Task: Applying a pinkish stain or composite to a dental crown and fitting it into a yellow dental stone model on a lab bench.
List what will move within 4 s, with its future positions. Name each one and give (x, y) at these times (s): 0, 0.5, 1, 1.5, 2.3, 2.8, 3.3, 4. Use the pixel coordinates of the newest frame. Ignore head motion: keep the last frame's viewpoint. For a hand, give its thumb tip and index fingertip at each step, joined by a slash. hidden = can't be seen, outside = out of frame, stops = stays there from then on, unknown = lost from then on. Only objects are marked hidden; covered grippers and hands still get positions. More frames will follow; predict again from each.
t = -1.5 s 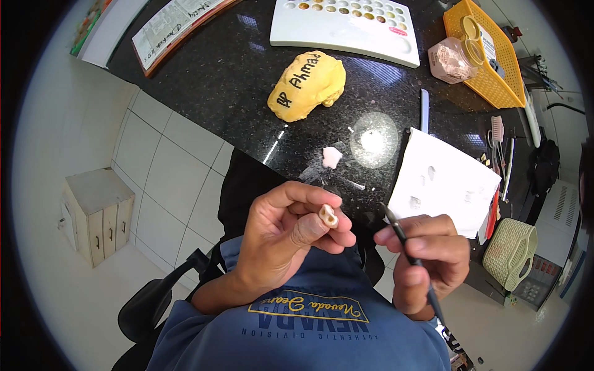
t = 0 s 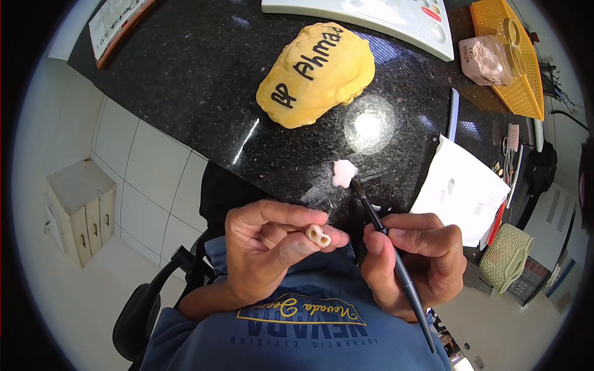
black fine-tipped brush: (396, 261) (398, 262) (397, 283) (392, 283) (392, 282) (391, 282) (391, 281) (400, 280)
left hand: (308, 240)/(316, 217) (309, 242)/(316, 217) (313, 228)/(317, 208) stops
right hand: (362, 238)/(400, 239) (359, 241)/(399, 239) (363, 292)/(397, 279) (361, 285)/(392, 270) (358, 285)/(390, 271) (358, 285)/(390, 271) (358, 285)/(389, 271) (369, 283)/(403, 265)

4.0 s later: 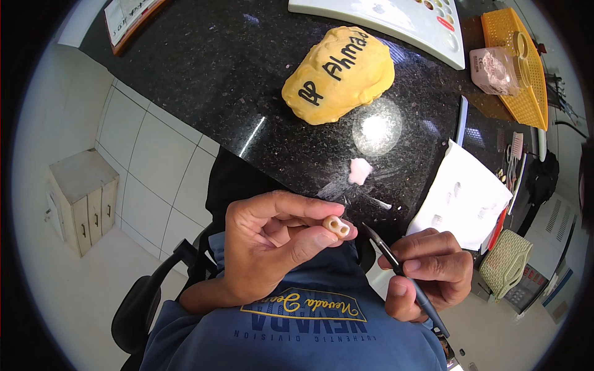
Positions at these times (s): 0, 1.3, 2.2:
small ivory dental crown: (337, 226) (335, 225) (352, 224)
black fine-tipped brush: (407, 276) (406, 280) (452, 274)
left hand: (327, 226)/(330, 205) (325, 224)/(327, 204) (343, 224)/(348, 205)
right hand: (377, 279)/(410, 262) (377, 284)/(411, 270) (412, 262)/(440, 233)

